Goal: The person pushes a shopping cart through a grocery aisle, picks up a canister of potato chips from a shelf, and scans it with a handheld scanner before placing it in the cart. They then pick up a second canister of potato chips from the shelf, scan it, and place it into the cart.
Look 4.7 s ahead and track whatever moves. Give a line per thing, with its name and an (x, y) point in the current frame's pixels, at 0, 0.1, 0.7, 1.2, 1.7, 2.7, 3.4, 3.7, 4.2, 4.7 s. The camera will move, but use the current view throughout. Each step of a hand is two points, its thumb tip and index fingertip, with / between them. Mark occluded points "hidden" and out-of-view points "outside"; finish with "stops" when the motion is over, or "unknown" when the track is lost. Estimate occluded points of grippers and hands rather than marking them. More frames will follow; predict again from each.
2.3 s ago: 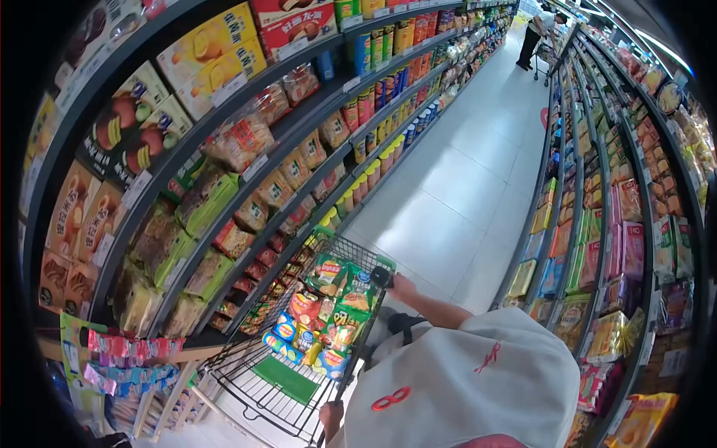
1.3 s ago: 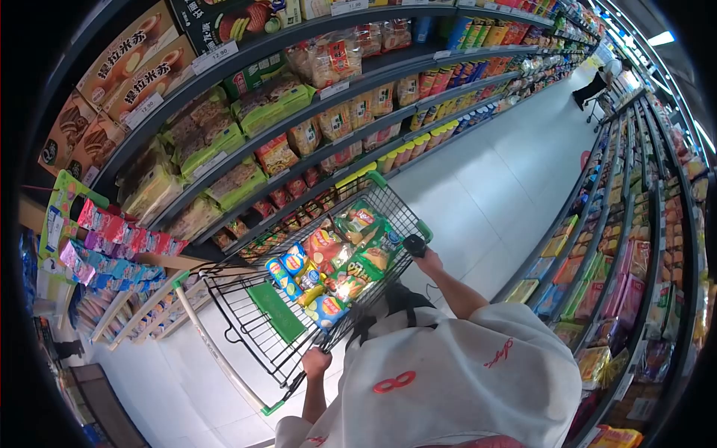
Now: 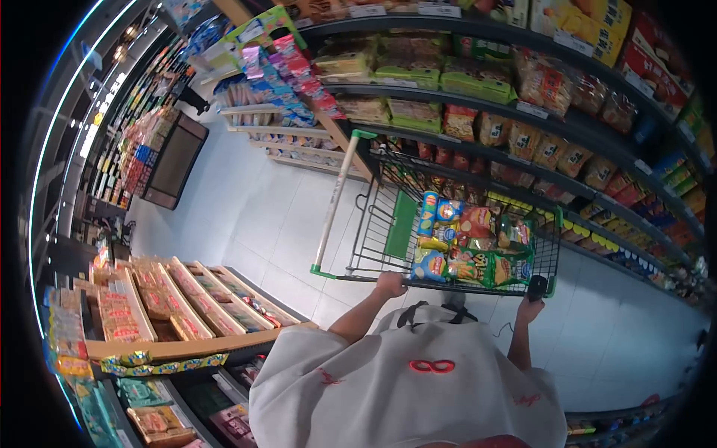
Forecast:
wire shopping cart with green trim: (448, 227) (445, 232) (419, 222) (464, 256) (516, 275) (567, 284) (584, 290) (597, 297) (607, 313) (623, 327)
black handheld barcode scanner: (538, 288) (532, 289) (471, 296) (495, 355) (516, 384) (539, 390) (592, 377) (592, 372) (623, 380) (647, 365)
left hand: (404, 288)/(398, 284) (407, 294)/(402, 288) (390, 287)/(391, 283) (422, 308)/(421, 304) (477, 328)/(464, 321) (526, 331)/(519, 324) (545, 335)/(542, 333) (559, 343)/(559, 338) (572, 356)/(569, 353) (595, 366)/(590, 364)
right hand: (527, 295)/(535, 294) (522, 297)/(532, 295) (459, 308)/(469, 304) (481, 363)/(485, 365) (504, 385)/(503, 390) (530, 392)/(528, 394) (585, 383)/(585, 385) (592, 382)/(593, 376) (617, 386)/(617, 387) (643, 370)/(647, 366)

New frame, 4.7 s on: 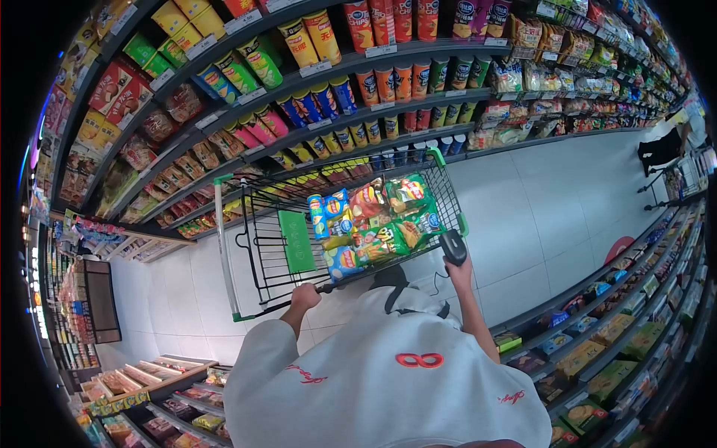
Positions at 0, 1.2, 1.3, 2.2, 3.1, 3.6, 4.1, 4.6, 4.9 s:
wire shopping cart with green trim: (347, 232) (377, 199) (375, 197) (408, 176) stops
black handheld barcode scanner: (453, 246) (477, 201) (483, 196) (509, 172) (550, 197) (551, 182) (523, 148) (511, 174) (510, 173)
red potato chip canister: (428, 19) (428, 19) (428, 19) (428, 19) (439, 11) (459, 26) (471, 100) (460, 153) (458, 157)
left hand: (316, 296)/(315, 294) (350, 265)/(348, 264) (351, 262)/(349, 261) (456, 30)/(433, 19) (453, 13)/(427, 4) (474, 34)/(459, 24) (468, 93)/(466, 96) (458, 147)/(454, 153) (457, 152)/(449, 157)
right hand: (445, 258)/(455, 248) (474, 216)/(476, 213) (482, 208)/(483, 206) (514, 183)/(514, 180) (546, 207)/(544, 205) (545, 191)/(547, 189) (526, 160)/(522, 144) (517, 181)/(509, 171) (515, 182)/(507, 171)

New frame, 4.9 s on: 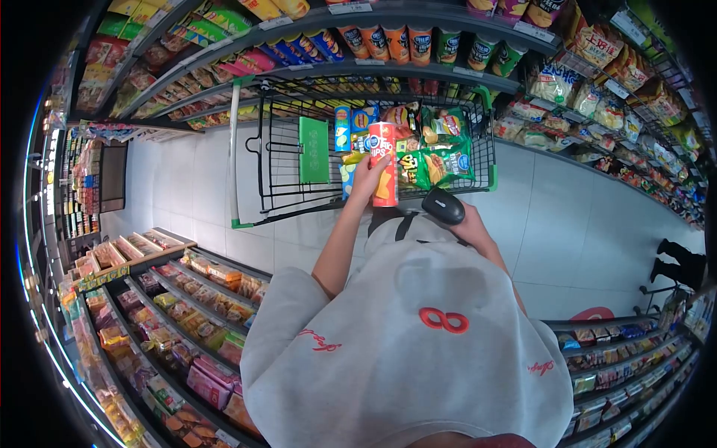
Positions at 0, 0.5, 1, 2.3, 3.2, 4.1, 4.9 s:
wire shopping cart with green trim: (370, 149) (370, 149) (370, 149) (370, 149) (365, 150) (325, 167) (266, 187)
black handheld barcode scanner: (444, 206) (452, 205) (447, 292) (426, 319) (502, 180) (458, 197) (386, 208)
red potato chip canister: (383, 165) (357, 155) (362, 151) (379, 131) (378, 137) stops
left hand: (389, 157)/(385, 156) (361, 149)/(354, 148) (367, 144)/(364, 148) (384, 145)/(377, 145) (345, 207)/(338, 209) (320, 230)/(310, 227) (274, 236)/(256, 223)
right hand: (442, 220)/(443, 202) (444, 221)/(451, 210) (438, 299)/(442, 299) (413, 326)/(423, 326) (493, 190)/(493, 188) (450, 208)/(452, 203) (382, 222)/(386, 221)

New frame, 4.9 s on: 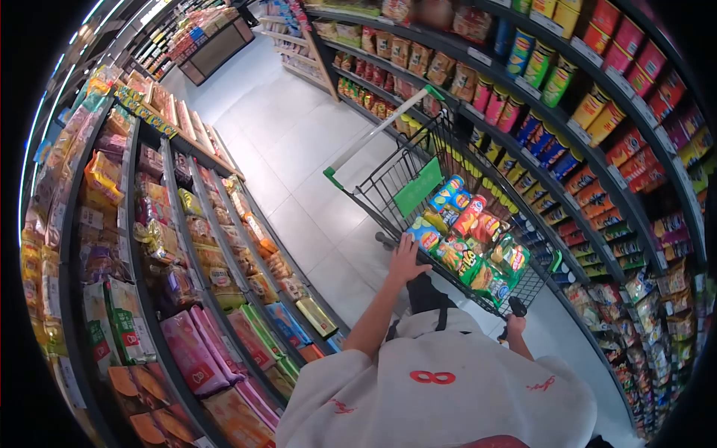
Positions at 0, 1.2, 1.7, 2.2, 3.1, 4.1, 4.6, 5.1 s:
wire shopping cart with green trim: (450, 218) (376, 171) (352, 160) (328, 149) (319, 115) (311, 91) (303, 87) (300, 90)
black handheld barcode scanner: (518, 307) (437, 254) (412, 235) (373, 218) (351, 160) (333, 113) (310, 112) (303, 117)
left hand: (430, 268)/(416, 240) (332, 200)/(329, 180) (301, 189)/(302, 169) (283, 175)/(281, 154) (273, 133)/(274, 117) (272, 101)/(277, 100) (265, 84)/(268, 90) (259, 85)/(258, 88)
right hand: (508, 315)/(508, 316) (430, 261)/(434, 264) (401, 240)/(407, 244) (363, 225)/(368, 226) (341, 167)/(347, 168) (323, 115)/(330, 119) (301, 114)/(306, 118) (295, 118)/(300, 123)

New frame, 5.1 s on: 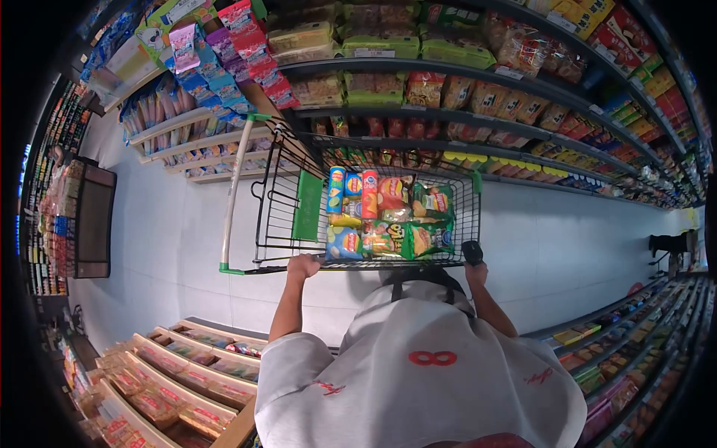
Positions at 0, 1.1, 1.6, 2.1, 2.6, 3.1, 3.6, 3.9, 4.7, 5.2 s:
wire shopping cart with green trim: (361, 211) (380, 241) (412, 241) (448, 245) (480, 233) (510, 234) (533, 232) (547, 235) (573, 231) (590, 223)
black handheld barcode scanner: (472, 252) (488, 281) (514, 300) (516, 348) (527, 338) (572, 319) (578, 330) (587, 310) (611, 301) (600, 304)
left hand: (322, 260)/(310, 261) (359, 309)/(357, 304) (397, 318)/(393, 311) (440, 318)/(436, 313) (477, 306)/(471, 301) (514, 297)/(511, 292) (535, 292)/(532, 287) (552, 290)/(548, 287) (582, 279)/(578, 276) (599, 266)/(595, 265)
right hand: (464, 263)/(471, 261) (481, 291)/(493, 281) (505, 309)/(506, 309) (509, 352)/(509, 352) (521, 342)/(521, 341) (567, 325)/(567, 326) (574, 328)/(571, 331) (583, 313)/(582, 316) (608, 303)/(606, 305) (598, 304)/(595, 308)

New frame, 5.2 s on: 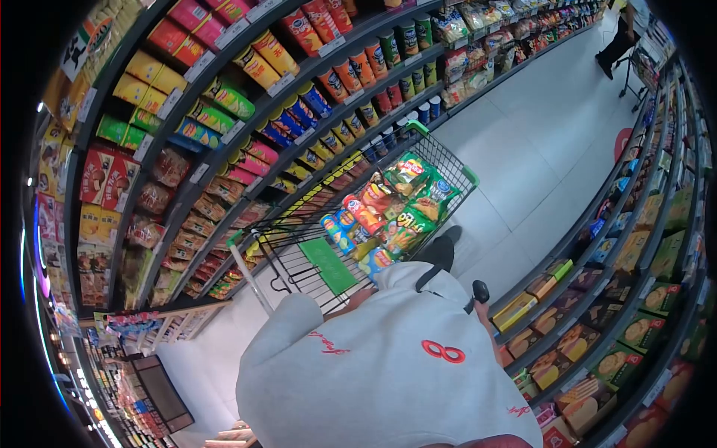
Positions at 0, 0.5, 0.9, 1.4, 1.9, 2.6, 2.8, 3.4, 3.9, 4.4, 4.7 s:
wire shopping cart with green trim: (364, 224) (383, 203) (397, 190) (406, 176) (412, 173) (408, 150) (415, 143) stops
black handheld barcode scanner: (481, 291) (498, 276) (517, 236) (524, 197) (539, 164) (526, 131) (524, 126) (536, 150) (533, 146) (530, 119) (513, 89)
purple potato chip canister: hidden hidden hidden hidden outside outside outside outside outside outside (397, 56)
left hand: (364, 298)/(366, 295) (396, 267)/(393, 267) (409, 250)/(408, 246) (423, 234)/(421, 232) (433, 230)/(431, 221) (459, 175)/(428, 168) (447, 96)/(423, 89) outside outside outside (415, 51)/(390, 56)
right hand: (472, 298)/(475, 300) (489, 284)/(491, 286) (511, 247)/(512, 248) (522, 207)/(528, 207) (534, 175)/(536, 176) (526, 141)/(528, 143) (525, 136)/(527, 138) (535, 158)/(535, 160) (534, 153)/(535, 154) (531, 129)/(532, 130) (520, 98)/(516, 90)

